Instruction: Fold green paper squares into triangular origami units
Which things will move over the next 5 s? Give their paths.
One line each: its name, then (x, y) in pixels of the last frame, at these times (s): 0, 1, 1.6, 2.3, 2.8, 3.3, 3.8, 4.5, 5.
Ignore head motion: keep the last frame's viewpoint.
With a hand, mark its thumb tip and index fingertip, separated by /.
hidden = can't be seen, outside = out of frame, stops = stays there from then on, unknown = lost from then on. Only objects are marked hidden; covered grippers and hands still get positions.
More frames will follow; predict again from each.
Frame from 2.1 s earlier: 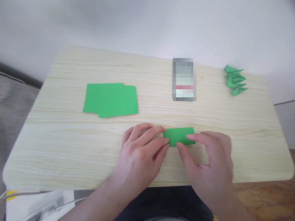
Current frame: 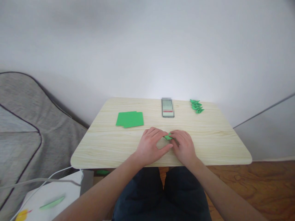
green origami paper: (168, 138) (165, 138) (162, 138) (171, 142) (169, 144) (167, 142) stops
left hand: (169, 144)/(169, 136) (160, 135)/(161, 133) (161, 144)/(165, 142) (164, 144)/(165, 145) (161, 141)/(159, 130) (163, 148)/(166, 149) (159, 150)/(164, 149) (159, 153)/(165, 147) (160, 154)/(166, 146)
right hand: (173, 139)/(169, 138) (169, 133)/(168, 133) (171, 145)/(167, 137) (175, 143)/(176, 137) (170, 144)/(171, 143) (176, 144)/(173, 138) (168, 141)/(167, 142) (165, 141)/(166, 142) (165, 140)/(165, 141)

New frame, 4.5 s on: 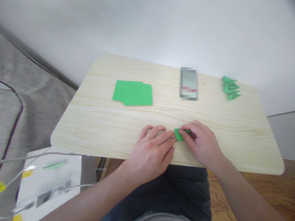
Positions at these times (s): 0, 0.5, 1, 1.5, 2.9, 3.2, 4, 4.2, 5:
left hand: (173, 148)/(180, 142) (173, 150)/(183, 140) (174, 150)/(182, 142) (173, 150)/(181, 142) (171, 152)/(180, 140) (172, 151)/(180, 141) (172, 150)/(178, 143) (173, 148)/(180, 133) (174, 144)/(178, 137)
right hand: (181, 132)/(180, 132) (181, 131)/(180, 131) (181, 131)/(181, 130) (185, 137)/(186, 129) (177, 143)/(185, 134) (184, 138)/(185, 134) (193, 137)/(189, 125) (187, 139)/(184, 123) (192, 144)/(190, 145)

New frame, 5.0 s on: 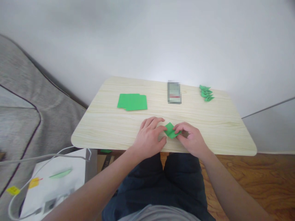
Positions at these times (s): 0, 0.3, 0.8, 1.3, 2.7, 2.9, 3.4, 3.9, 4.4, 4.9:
green origami paper: (171, 131) (174, 132) (172, 131) (172, 130) (172, 130) (171, 131) (172, 131) (171, 132) (170, 140) (170, 138)
left hand: (165, 136)/(167, 131) (167, 137)/(173, 135) (166, 138)/(173, 137) (166, 140)/(172, 139) (167, 141)/(174, 139) (167, 142)/(174, 139) (168, 141)/(174, 139) (169, 143)/(175, 140) (164, 151)/(170, 147) (166, 146)/(170, 145)
right hand: (178, 134)/(176, 134) (184, 136)/(180, 135) (180, 142)/(177, 140) (178, 135)/(179, 135) (178, 134)/(179, 134) (177, 133)/(179, 134) (181, 134)/(182, 129) (184, 133)/(181, 132) (176, 136)/(174, 135) (176, 142)/(174, 136)

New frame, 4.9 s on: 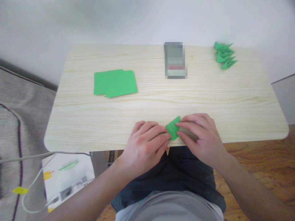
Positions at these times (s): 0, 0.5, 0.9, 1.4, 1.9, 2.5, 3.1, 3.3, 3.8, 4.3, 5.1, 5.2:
left hand: (168, 141)/(173, 139) (171, 133)/(171, 134) (169, 132)/(169, 135) (168, 132)/(167, 133) (164, 131)/(165, 133) (164, 133)/(169, 131) (163, 138)/(169, 134) (161, 144)/(170, 137) (158, 147)/(167, 137) (156, 147)/(161, 139) (169, 128)/(170, 122) (169, 129)/(170, 125)
right hand: (181, 133)/(178, 126) (182, 134)/(177, 133) (181, 135)/(177, 134) (178, 133)/(178, 134) (177, 133)/(173, 127) (178, 134)/(173, 127) (175, 135)/(170, 126) (175, 135)/(170, 126) (175, 134)/(173, 127) (181, 135)/(176, 131) (183, 122)/(183, 116) (186, 122)/(185, 117)

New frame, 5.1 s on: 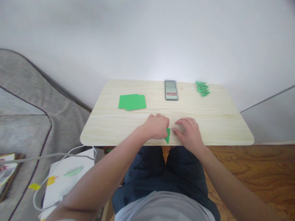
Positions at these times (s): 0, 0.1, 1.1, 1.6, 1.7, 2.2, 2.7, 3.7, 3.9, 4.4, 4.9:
green origami paper: (167, 134) (168, 135) (167, 90) (170, 93) (169, 93) (170, 92) (169, 93) (170, 95) (170, 94) stops
left hand: (166, 132)/(167, 129) (166, 133)/(166, 131) (168, 89)/(165, 84) (168, 98)/(167, 94) (169, 98)/(167, 94) (168, 95)/(167, 94) (169, 96)/(167, 95) (170, 97)/(168, 95) (170, 94)/(168, 93) (171, 95)/(170, 94) (171, 96)/(171, 95)
right hand: (175, 128)/(176, 124) (178, 128)/(177, 125) (170, 95)/(169, 92) (174, 99)/(173, 95) (174, 99)/(173, 95) (174, 99)/(173, 93) (173, 96)/(174, 96) (176, 94)/(177, 95) (177, 93)/(177, 93) (175, 96)/(176, 90) (173, 96)/(173, 92)

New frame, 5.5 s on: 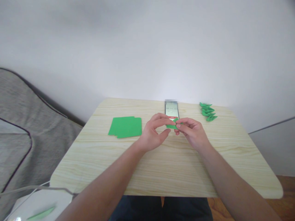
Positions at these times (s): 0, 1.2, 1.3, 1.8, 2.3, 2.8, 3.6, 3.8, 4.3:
green origami paper: (172, 125) (172, 130) (172, 130) (172, 129) (170, 132) (171, 130) (172, 128) stops
left hand: (169, 129)/(175, 125) (171, 126)/(169, 125) (171, 126)/(169, 125) (168, 125)/(168, 124) (173, 126)/(168, 128) (173, 127)/(171, 126) (171, 128)/(172, 129) (171, 127)/(171, 125) (168, 124)/(167, 123)
right hand: (177, 127)/(176, 123) (177, 127)/(178, 125) (177, 127)/(179, 125) (179, 127)/(180, 125) (177, 129)/(177, 129) (177, 128)/(178, 126) (177, 125)/(176, 125) (177, 125)/(177, 124) (179, 124)/(178, 123)

